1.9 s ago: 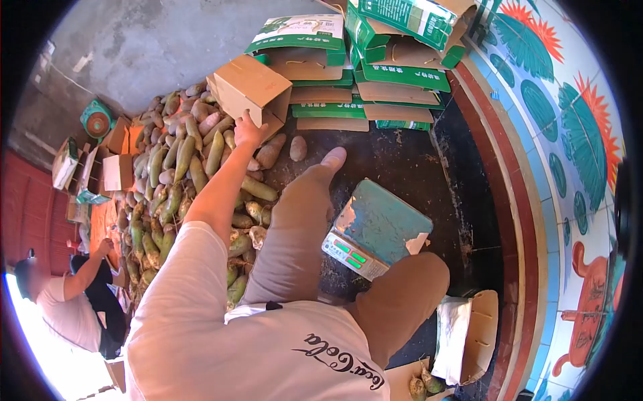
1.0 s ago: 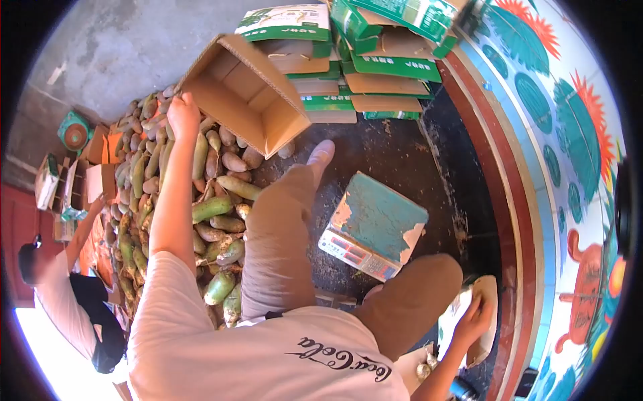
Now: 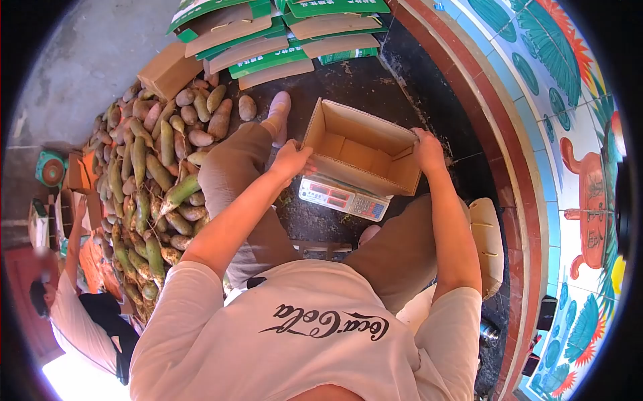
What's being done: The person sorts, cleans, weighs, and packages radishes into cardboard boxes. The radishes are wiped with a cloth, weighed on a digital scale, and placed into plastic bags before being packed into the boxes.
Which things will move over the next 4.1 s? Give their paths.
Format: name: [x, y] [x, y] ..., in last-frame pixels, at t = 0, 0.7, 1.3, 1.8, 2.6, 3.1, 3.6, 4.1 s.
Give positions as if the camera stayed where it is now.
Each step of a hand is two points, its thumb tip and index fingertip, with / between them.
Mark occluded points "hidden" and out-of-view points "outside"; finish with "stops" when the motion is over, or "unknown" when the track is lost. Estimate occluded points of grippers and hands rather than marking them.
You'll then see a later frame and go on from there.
clear plastic bag: hidden hidden [465, 237] [484, 243] [494, 266] [496, 263] [480, 269] [370, 115]
left hand: [310, 147]/[304, 148] [300, 137]/[293, 125] [316, 134]/[313, 125] [469, 194]/[473, 181] [489, 248]/[493, 242] [481, 263]/[499, 251] [499, 263]/[498, 260] [269, 6]/[266, 3]
right hand: [417, 142]/[413, 130] [469, 251]/[476, 250] [480, 246]/[483, 246] [506, 248]/[509, 245] [489, 263]/[492, 260] [489, 272]/[491, 274] [478, 263]/[483, 254] [475, 244]/[477, 239]

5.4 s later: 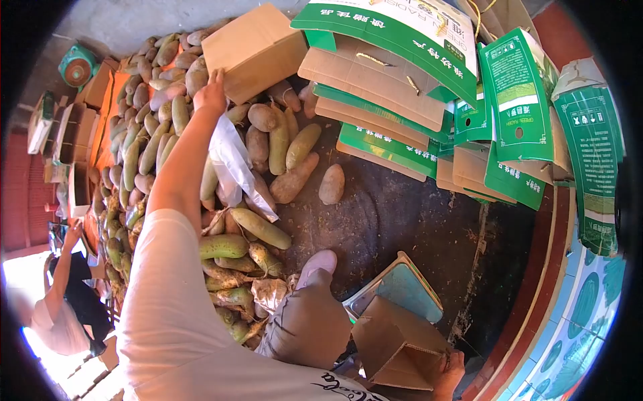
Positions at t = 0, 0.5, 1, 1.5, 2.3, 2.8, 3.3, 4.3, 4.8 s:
brown cardboard box: [253, 52] [237, 39] [251, 34] [250, 30] [254, 42] [171, 69] [82, 241] [70, 241] [70, 241]
clear plastic bag: [235, 165] [208, 141] [239, 163] [255, 124] [255, 124] [255, 124] [255, 124] [193, 243] outside
left hand: [217, 93]/[221, 70] [216, 68]/[215, 46] [251, 108]/[247, 99] [270, 72]/[263, 46] [270, 41]/[260, 16] [171, 99]/[171, 88] [145, 187]/[130, 178] [133, 275]/[144, 244] unknown
right hand: [445, 358]/[449, 356] [445, 353]/[448, 350] [462, 321]/[468, 310] [419, 56]/[417, 15] [388, 94]/[390, 60] [402, 98]/[400, 65] [422, 198]/[424, 166] [369, 390]/[380, 380] outside

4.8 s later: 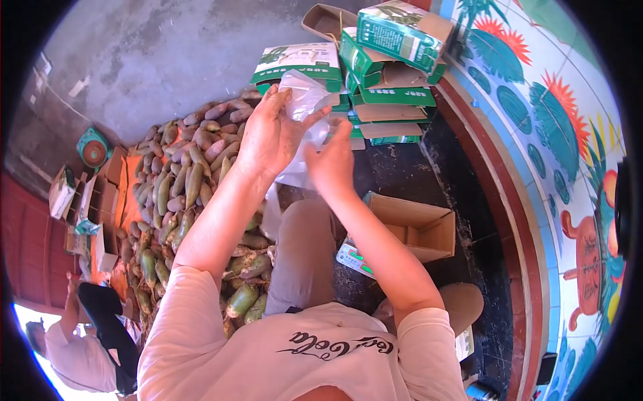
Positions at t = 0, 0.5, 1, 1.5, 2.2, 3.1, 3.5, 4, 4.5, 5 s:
clear plastic bag: [301, 120] [393, 195] [398, 254] [365, 247] [372, 258] [367, 263] [395, 228] [392, 242] [398, 187] [449, 175]
left hand: [277, 84]/[300, 81] [334, 115]/[345, 111] [345, 157]/[352, 157] [355, 174]/[358, 178] [336, 189]/[334, 182] [355, 244]/[354, 247] [319, 236]/[318, 238] [402, 214]/[401, 183] [318, 151]/[318, 139] [379, 168]/[393, 153]
right hand: [311, 145]/[335, 123] [418, 192]/[411, 187] [422, 245]/[419, 246] [398, 248]/[395, 250] [392, 246]/[390, 248] [380, 248]/[381, 251] [480, 198]/[475, 201] [432, 181]/[433, 183] [493, 217]/[493, 209] [508, 229]/[504, 220]

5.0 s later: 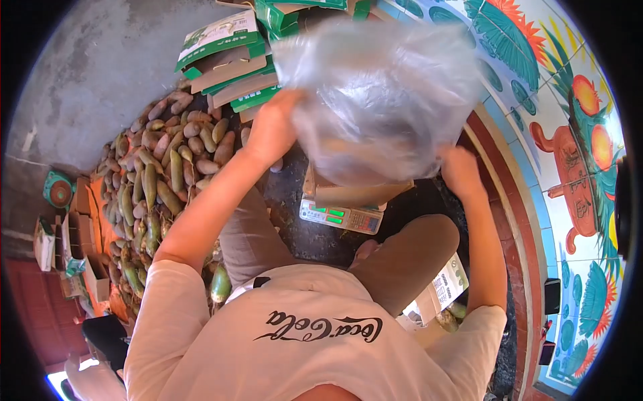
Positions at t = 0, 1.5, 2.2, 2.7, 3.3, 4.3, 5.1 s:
brown cardboard box: [357, 188] [357, 188] [357, 188] [357, 188] [357, 188] [357, 188] [353, 152]
clear plastic bag: [380, 100] [360, 179] [365, 163] [357, 155] [356, 175] [357, 170] [359, 170]
left hand: [282, 109]/[290, 89] [349, 177]/[352, 175] [338, 160]/[333, 154] [296, 132]/[290, 138] [304, 164]/[302, 169] [315, 205]/[316, 201] [325, 174]/[312, 163]
right hand: [462, 144]/[455, 135] [362, 165]/[362, 167] [391, 154]/[386, 146] [418, 138]/[417, 144] [405, 164]/[409, 162] [404, 203]/[403, 200] [413, 169]/[411, 170]

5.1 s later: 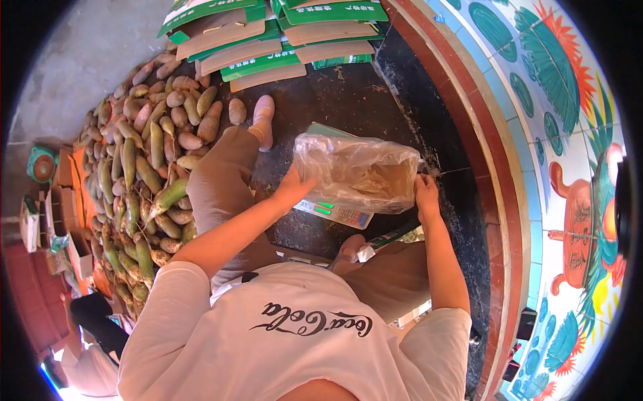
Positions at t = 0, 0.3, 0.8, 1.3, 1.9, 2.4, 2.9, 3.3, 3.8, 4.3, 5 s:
brown cardboard box: [359, 175] [358, 168] [359, 160] [361, 161] [362, 164] [360, 162] [357, 165] [357, 165] [357, 165] [366, 165] [363, 165]
clear plastic bag: [358, 171] [357, 164] [363, 162] [362, 160] [364, 168] [361, 163] [355, 160] [355, 158] [356, 170] [366, 163] [364, 165]
left hand: [319, 176]/[305, 158] [310, 174]/[306, 152] [314, 173]/[305, 149] [318, 157]/[305, 145] [315, 158]/[305, 139] [317, 154]/[305, 137] [325, 127]/[323, 117] [325, 113]/[319, 116] [307, 119]/[302, 118] [321, 163]/[321, 118] [318, 162]/[320, 117]
right hand: [418, 178]/[415, 178] [411, 167]/[413, 165] [327, 169]/[328, 157] [327, 164]/[328, 160] [368, 187]/[367, 182] [353, 172]/[351, 165] [380, 144]/[384, 135] [379, 128]/[383, 127] [383, 138]/[386, 134] [325, 176]/[319, 170] [347, 169]/[343, 166]

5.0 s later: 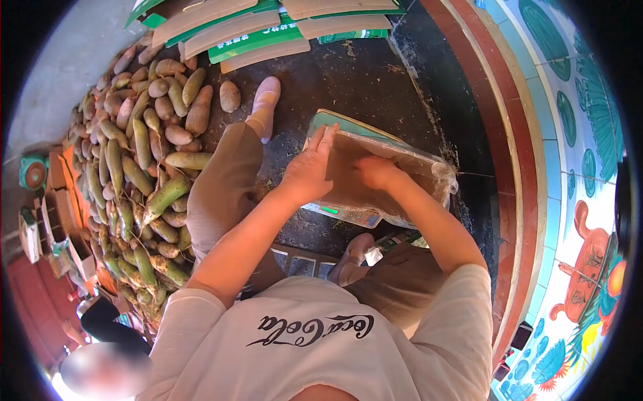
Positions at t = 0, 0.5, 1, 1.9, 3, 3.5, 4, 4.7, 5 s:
brown cardboard box: [382, 180] [369, 186] [360, 181] [336, 200] [332, 195] [330, 199] [345, 208] stops
clear plastic bag: [382, 177] [386, 171] [377, 161] [363, 165] [363, 168] [362, 175] [374, 183] stops
large green radish: hidden [202, 268] [202, 268] [202, 268] [197, 256] [197, 254] [147, 236] [101, 243] [145, 258]
left hand: [328, 179]/[332, 123] [328, 167]/[320, 114] [171, 228]/[161, 214] [159, 281]/[142, 282] [203, 265]/[184, 252] [206, 254]/[181, 249] [135, 245]/[124, 236] [61, 258]/[64, 229] [73, 252]/[80, 229]
right hand: [360, 175]/[355, 168] [364, 208]/[362, 187] [356, 216]/[353, 201] [339, 236]/[339, 217] [341, 245]/[338, 229] [327, 247]/[320, 232] [265, 238]/[254, 221] [164, 267]/[118, 212] [238, 297]/[229, 212]

